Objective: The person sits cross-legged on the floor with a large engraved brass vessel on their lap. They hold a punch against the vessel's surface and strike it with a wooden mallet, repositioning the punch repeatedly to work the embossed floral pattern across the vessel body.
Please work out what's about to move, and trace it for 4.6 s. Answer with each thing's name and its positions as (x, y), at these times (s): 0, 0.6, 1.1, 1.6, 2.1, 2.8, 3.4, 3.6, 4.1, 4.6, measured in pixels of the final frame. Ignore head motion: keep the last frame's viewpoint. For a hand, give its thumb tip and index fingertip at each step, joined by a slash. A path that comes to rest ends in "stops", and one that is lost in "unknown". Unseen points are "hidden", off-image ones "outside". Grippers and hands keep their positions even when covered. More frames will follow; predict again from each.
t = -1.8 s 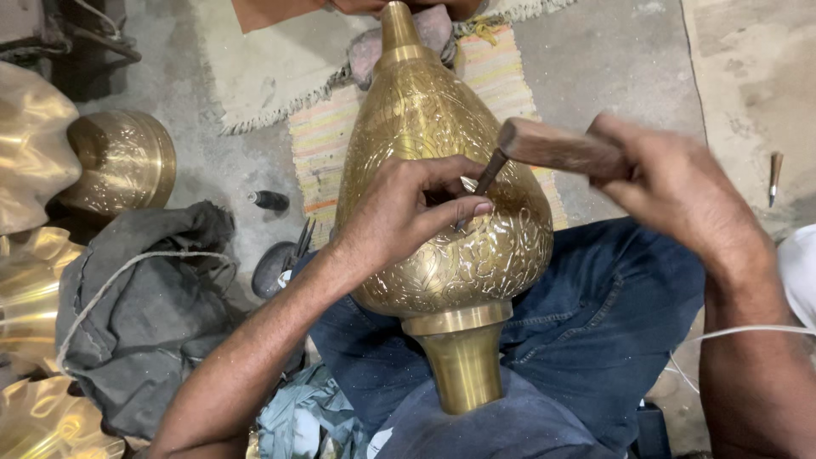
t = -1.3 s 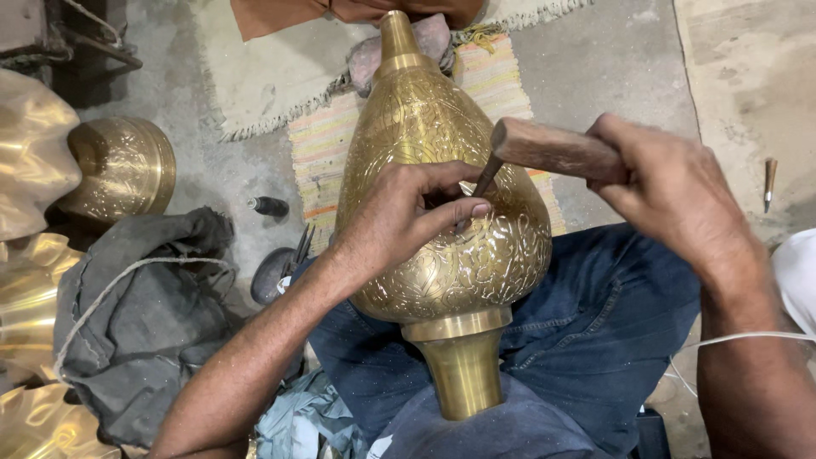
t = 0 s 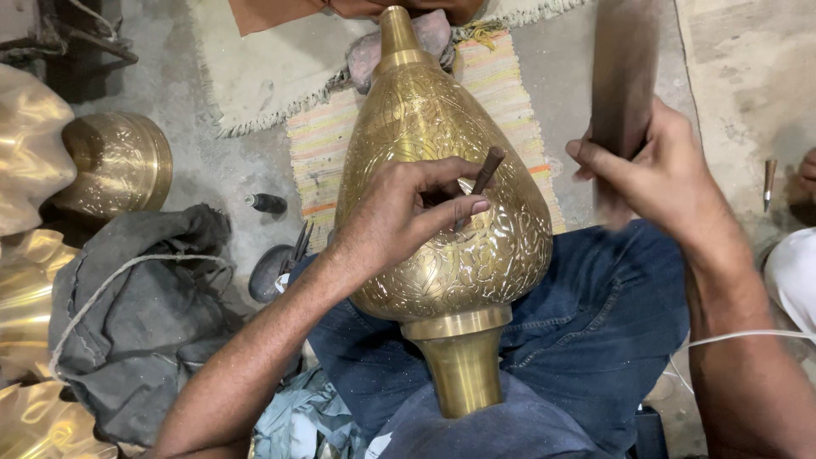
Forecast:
dark metal punch: (481, 185) (484, 183) (485, 184) (485, 185) (486, 187) (486, 191) (319, 223) (326, 228) (331, 203) (442, 187)
wooden stick mallet: (622, 108) (650, 112) (577, 155) (580, 164) (624, 146) (579, 165) (571, 205) (578, 200) (621, 129) (527, 138)
left hand: (481, 208)/(478, 179) (486, 207)/(483, 172) (484, 209)/(487, 176) (483, 209)/(488, 176) (478, 212)/(486, 180) (486, 211)/(494, 178) (325, 222)/(338, 222) (330, 219)/(343, 223) (350, 205)/(346, 194) (451, 208)/(446, 171)
right hand: (577, 151)/(591, 130) (609, 127)/(625, 135) (597, 190)/(598, 153) (586, 194)/(594, 163) (590, 184)/(604, 169) (595, 194)/(605, 160) (560, 176)/(545, 193) (566, 176)/(545, 183) (583, 162)/(606, 151) (550, 155)/(541, 119)

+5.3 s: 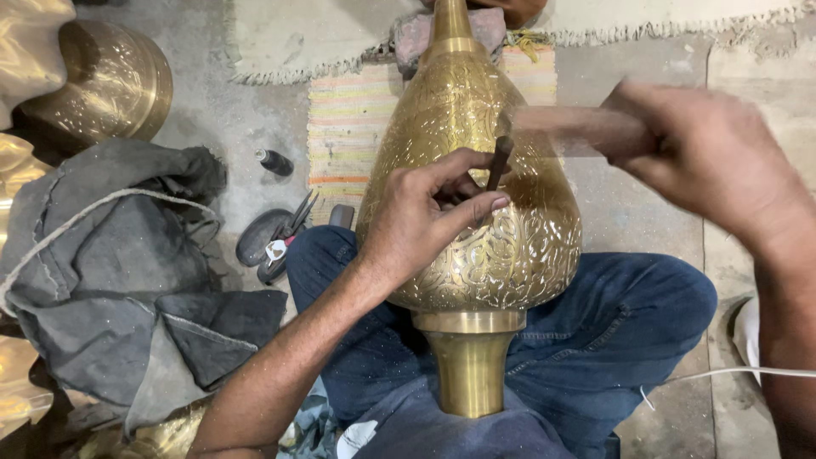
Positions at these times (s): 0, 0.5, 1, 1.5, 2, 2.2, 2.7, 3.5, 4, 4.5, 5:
wooden stick mallet: (597, 131) (586, 127) (610, 107) (621, 77) (632, 72) (634, 76) (629, 77) (576, 128) (571, 120) (589, 104) (576, 109)
right hand: (616, 157)/(618, 105) (607, 162)/(613, 121) (598, 148)/(618, 126) (598, 145)/(614, 104) (605, 141)/(606, 96) (599, 131)/(637, 119) (591, 136)/(600, 114) (602, 152)/(608, 114) (612, 148)/(615, 110) (597, 137)/(599, 94) (586, 135)/(589, 101)

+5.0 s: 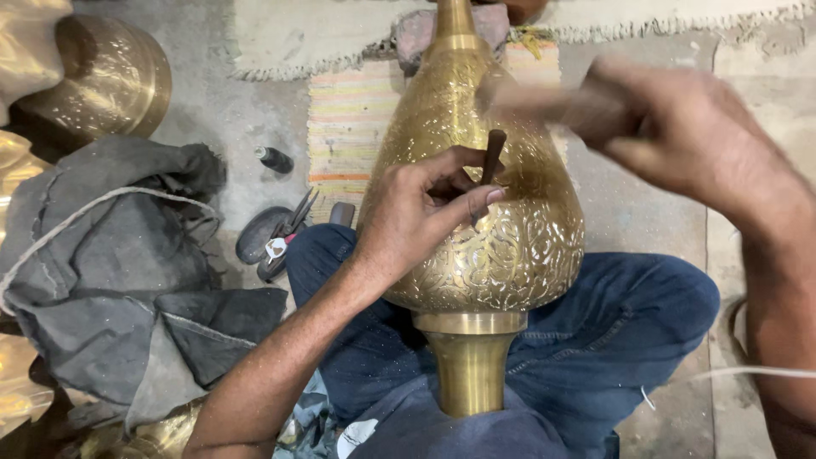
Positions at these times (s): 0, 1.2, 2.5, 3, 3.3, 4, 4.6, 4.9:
dark metal punch: (487, 173) (487, 176) (492, 178) (491, 180) (467, 154) (485, 172) stops
wooden stick mallet: (580, 108) (589, 94) (590, 112) (621, 114) (583, 119) (581, 47) (613, 29) (619, 62)
left hand: (490, 197)/(483, 171) (489, 199)/(483, 171) (494, 201)/(491, 170) (491, 204)/(494, 176) (478, 183)/(475, 154) (492, 190)/(482, 162) (494, 189)/(484, 155) (493, 188)/(483, 154)
right hand: (590, 135)/(594, 100) (583, 127)/(592, 97) (582, 135)/(596, 101) (592, 155)/(614, 124) (603, 160)/(617, 129) (614, 74)/(622, 32) (590, 102)/(615, 87) (578, 88)/(578, 82)

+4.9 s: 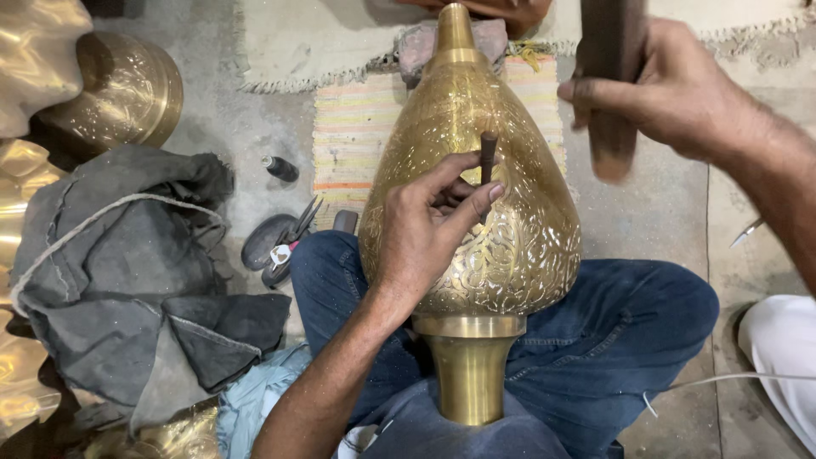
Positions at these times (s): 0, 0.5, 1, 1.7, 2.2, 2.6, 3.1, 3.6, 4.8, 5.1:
dark metal punch: (486, 175) (487, 174) (488, 174) (488, 172) (489, 174) (482, 148) (469, 154) stops
wooden stick mallet: (612, 70) (637, 71) (647, 42) (663, 66) (588, 125) (556, 126) (545, 33) (531, 12) (535, 57) outside
left hand: (491, 191)/(482, 160) (494, 192)/(484, 159) (497, 192)/(486, 159) (496, 191)/(486, 158) (493, 193)/(485, 164) (487, 164)/(472, 139) (482, 164)/(469, 146) (485, 166)/(472, 151) (481, 172)/(469, 158) (478, 165)/(466, 150)
right hand: (573, 96)/(573, 91) (584, 89)/(591, 95) (607, 63)/(615, 66) (613, 49)/(627, 42) (622, 155)/(611, 111) (583, 150)/(579, 123) (577, 54)/(577, 24) (566, 74)/(582, 57) (559, 61)/(542, 32) (537, 30)/(555, 12)

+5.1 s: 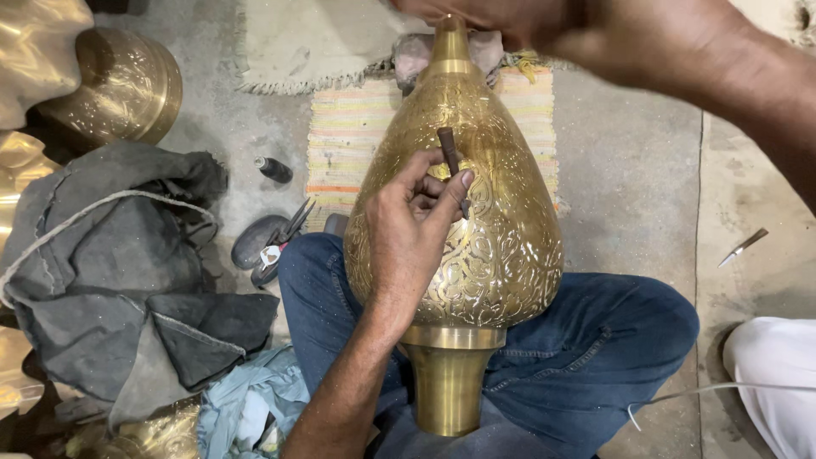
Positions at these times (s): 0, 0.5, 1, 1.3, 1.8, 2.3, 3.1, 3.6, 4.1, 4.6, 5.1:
dark metal punch: (455, 171) (456, 171) (457, 171) (457, 171) (460, 173) (463, 173) (464, 175) (464, 178) (466, 180) stops
wooden stick mallet: (523, 15) (532, 58) (577, 57) (537, 45) (579, 60) (585, 52) (590, 59) (586, 45) (562, 76) (542, 112) (540, 118)
left hand: (461, 179)/(451, 163) (464, 180)/(454, 164) (462, 181)/(454, 160) (466, 181)/(457, 159) (468, 183)/(461, 160) (471, 183)/(462, 160) (472, 185)/(463, 160) (472, 187)/(463, 160) (473, 192)/(465, 164) stops
right hand: (524, 50)/(543, 32) (551, 92)/(564, 90) (538, 73)/(553, 78) (541, 100)/(550, 96) (542, 89)/(548, 95) (553, 80)/(572, 82) (548, 75)/(561, 83) (565, 94)/(593, 94) (566, 112)/(565, 78) (574, 131)/(571, 101) (593, 139)/(584, 105)

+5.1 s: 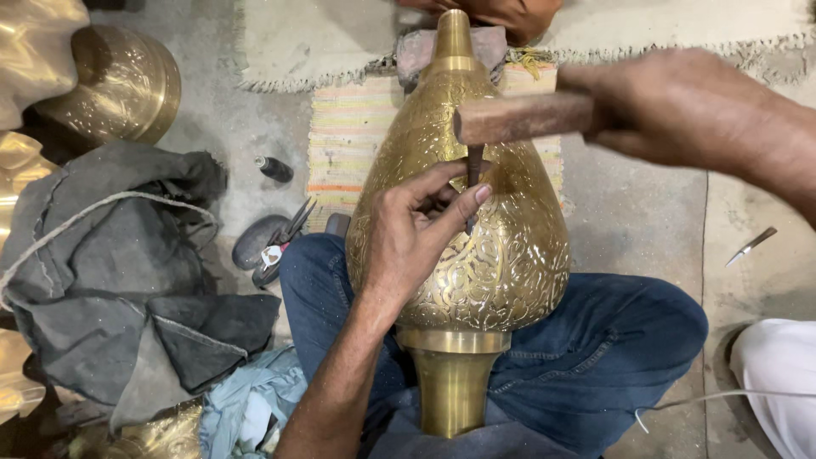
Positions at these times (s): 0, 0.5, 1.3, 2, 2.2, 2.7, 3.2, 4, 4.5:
dark metal punch: (473, 184) (475, 187) (287, 207) (342, 228) (339, 225) (333, 213) (317, 226) (485, 210) (495, 216)
wooden stick mallet: (546, 115) (556, 112) (610, 223) (596, 298) (598, 302) (587, 310) (567, 257) (598, 199) (577, 167)
left hand: (480, 196)/(470, 168) (483, 200)/(473, 168) (303, 213)/(299, 193) (351, 212)/(354, 217) (347, 209)/(346, 213) (340, 214)/(340, 216) (334, 235)/(330, 229) (484, 232)/(486, 198) (495, 236)/(491, 201)
right hand: (600, 136)/(591, 102) (603, 134)/(595, 104) (615, 252)/(627, 228) (565, 282)/(575, 279) (562, 290)/(572, 284) (556, 299)/(559, 296) (519, 302)/(582, 224) (580, 240)/(610, 200) (584, 191)/(597, 147)

